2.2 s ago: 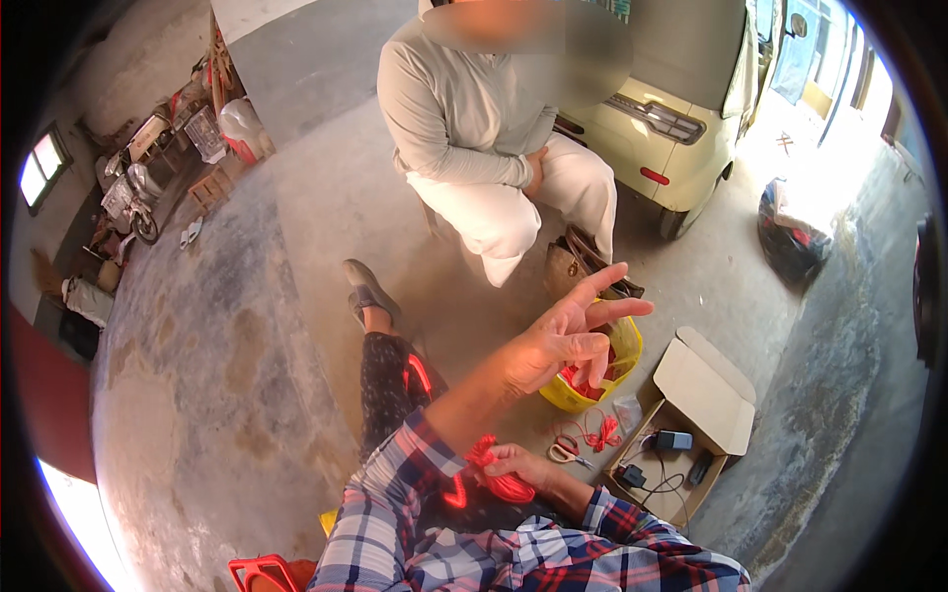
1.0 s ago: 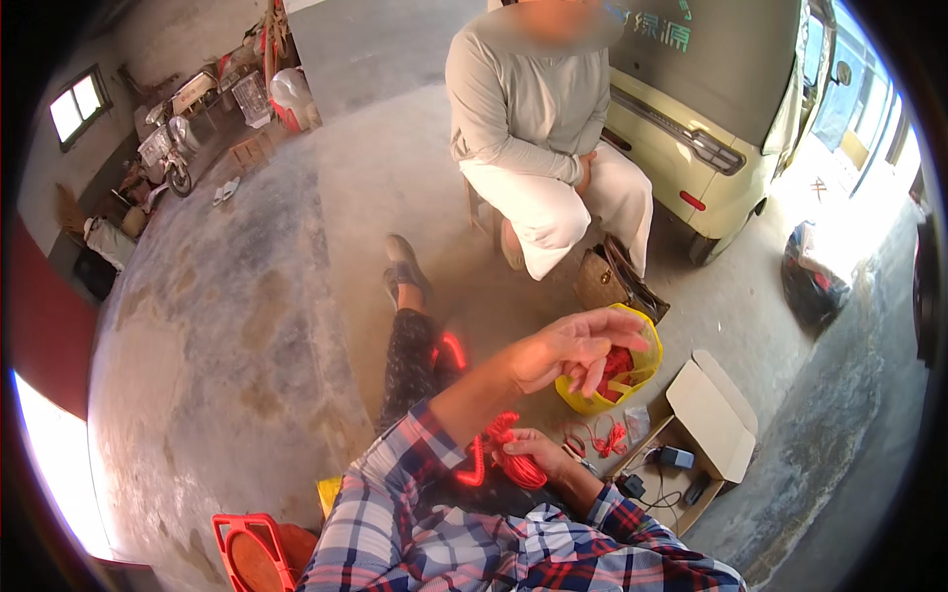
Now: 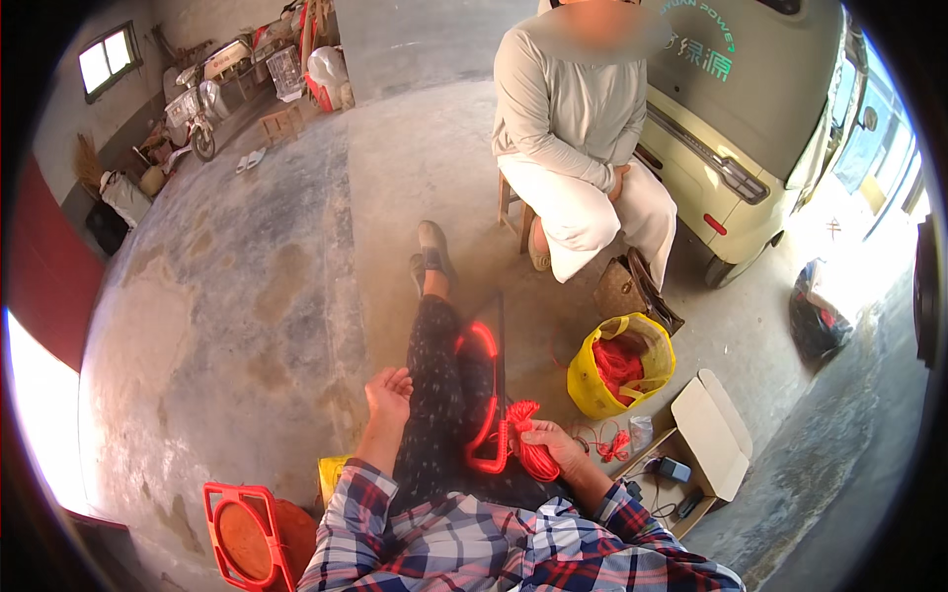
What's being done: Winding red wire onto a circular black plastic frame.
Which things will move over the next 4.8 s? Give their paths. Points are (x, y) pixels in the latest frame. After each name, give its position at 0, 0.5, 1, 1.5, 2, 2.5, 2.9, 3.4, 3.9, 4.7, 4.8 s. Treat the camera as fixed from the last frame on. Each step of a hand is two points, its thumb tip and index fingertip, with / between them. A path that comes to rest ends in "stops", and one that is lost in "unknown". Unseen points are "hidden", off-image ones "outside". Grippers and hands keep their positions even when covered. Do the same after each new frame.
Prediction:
left hand: (384, 369)/(393, 369) (388, 315)/(384, 302) (423, 261)/(414, 245) (535, 299)/(532, 270) (424, 410)/(396, 383) (427, 409)/(398, 381) (411, 291)/(387, 264) (459, 343)/(451, 302) (438, 384)/(416, 359) unknown

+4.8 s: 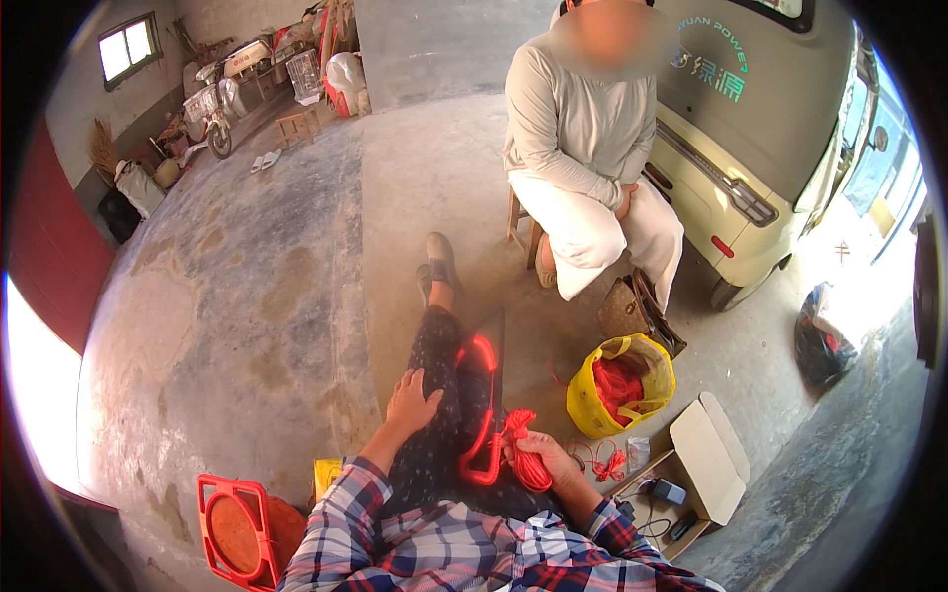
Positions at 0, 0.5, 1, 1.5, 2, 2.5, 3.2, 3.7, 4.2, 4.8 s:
bundle of red wire: (526, 451) (529, 450) (593, 428) (553, 438) (551, 439) (545, 438) (555, 437) (548, 433) (528, 435) (510, 442)
right hand: (520, 441)/(506, 437) (524, 441)/(514, 436) (588, 419)/(586, 414) (544, 433)/(545, 428) (540, 436)/(541, 438) (536, 440)/(536, 432) (544, 438)/(540, 433) (531, 439)/(528, 436) (514, 439)/(510, 429) (499, 451)/(494, 445)

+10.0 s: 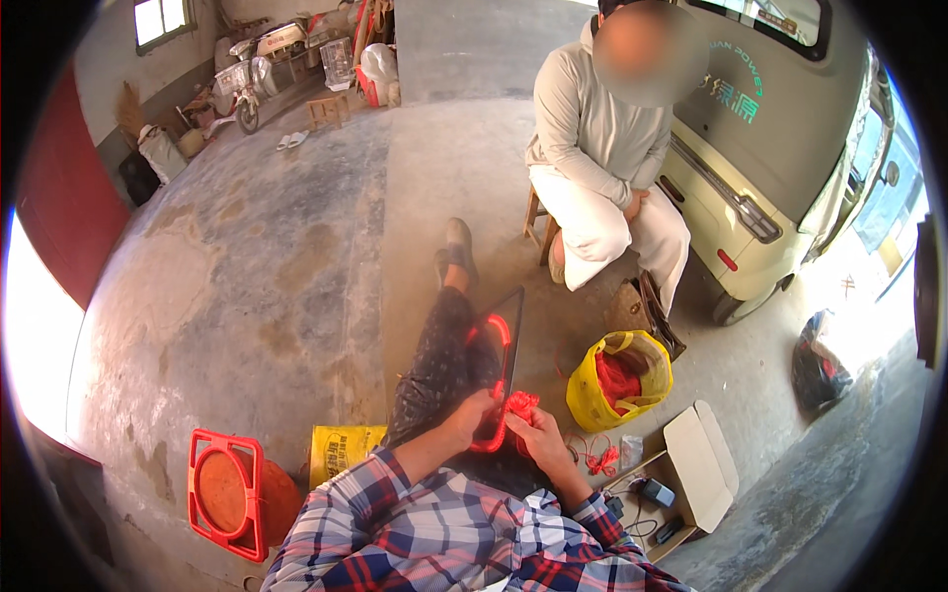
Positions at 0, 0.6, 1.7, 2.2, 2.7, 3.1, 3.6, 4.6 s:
bundle of red wire: (520, 413) (539, 413) (548, 420) (536, 423) (533, 427) (598, 407) (646, 431) (511, 401)
black plastic frame partly wrapped in red wire: (496, 373) (500, 371) (508, 372) (508, 368) (508, 377) (504, 362) (505, 365) (505, 354)
left hand: (501, 399)/(510, 397) (507, 375)/(505, 400) (513, 385)/(516, 396) (515, 383)/(516, 396) (511, 392)/(513, 401) (507, 382)/(509, 367) (525, 420)/(519, 416) (497, 361)/(503, 365)
right hand: (509, 419)/(503, 412) (525, 411)/(522, 406) (533, 402)/(531, 403) (519, 413)/(517, 417) (519, 419)/(516, 417) (614, 380)/(592, 379) (637, 432)/(625, 425) (511, 414)/(524, 384)

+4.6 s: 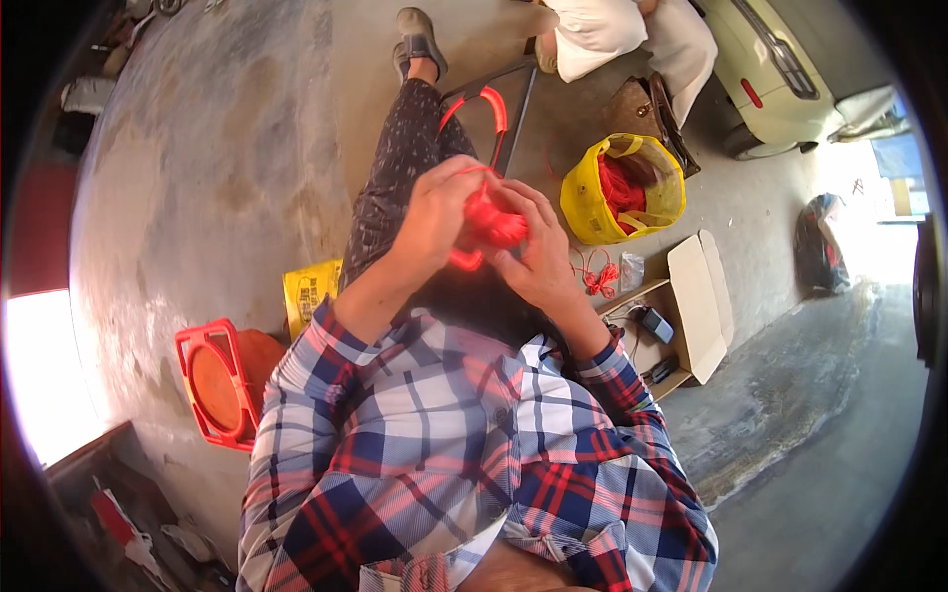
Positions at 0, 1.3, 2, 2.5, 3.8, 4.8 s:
bundle of red wire: (493, 219) (580, 252) (462, 196) (508, 213) (566, 277) (550, 201)
black plastic frame partly wrapped in red wire: (481, 155) (479, 173) (463, 172) (486, 175) (484, 176) (480, 171)
left hand: (471, 166)/(479, 171) (481, 206)/(503, 215) (453, 156)/(463, 133) (471, 203)/(469, 197) (490, 218)/(497, 200) (493, 182)/(493, 177)
right hand: (495, 236)/(510, 195) (572, 257)/(571, 258) (562, 227)/(528, 226) (507, 228)/(515, 205) (556, 264)/(556, 257) (564, 209)/(558, 180)

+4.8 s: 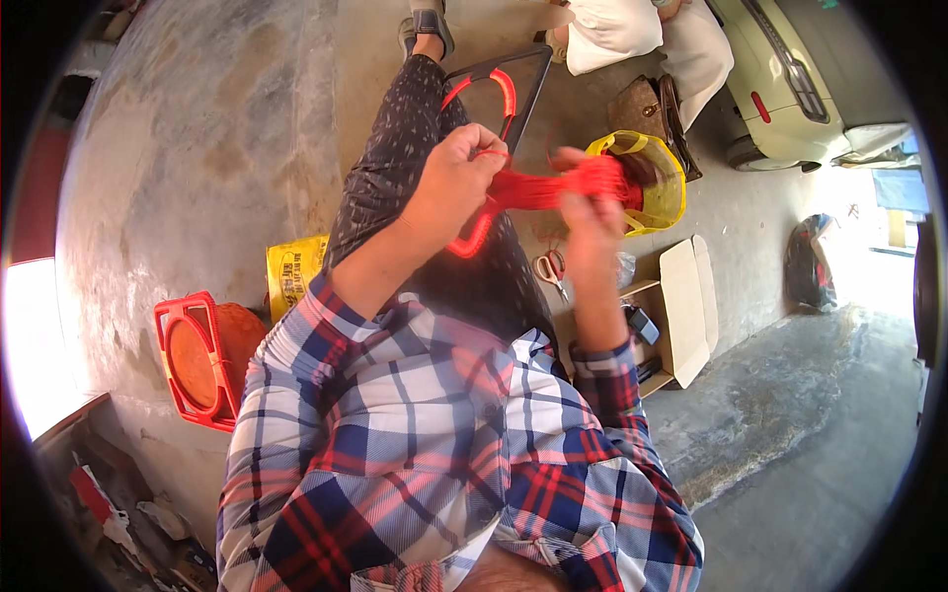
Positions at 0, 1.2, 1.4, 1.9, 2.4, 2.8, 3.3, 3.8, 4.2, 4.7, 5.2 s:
bundle of red wire: (560, 185) (512, 220) (473, 191) (504, 194) (570, 223) (619, 335) (733, 388) (513, 214) (509, 193) (651, 217) (531, 246)
left hand: (501, 159)/(501, 154) (523, 228)/(533, 189) (468, 175)/(490, 172) (477, 198)/(484, 180) (484, 204)/(495, 187) (487, 187)/(497, 179) (512, 204)/(521, 168) (477, 182)/(459, 192) (514, 179)/(504, 180) (502, 172)/(491, 172) (495, 180)/(505, 176)
right hand: (574, 195)/(569, 164) (549, 219)/(512, 214) (552, 196)/(534, 189) (498, 207)/(496, 191) (621, 241)/(613, 216) (677, 321)/(623, 300) (772, 397)/(777, 356) (501, 212)/(503, 196) (495, 206)/(504, 172) (702, 210)/(679, 186) (527, 215)/(530, 215)

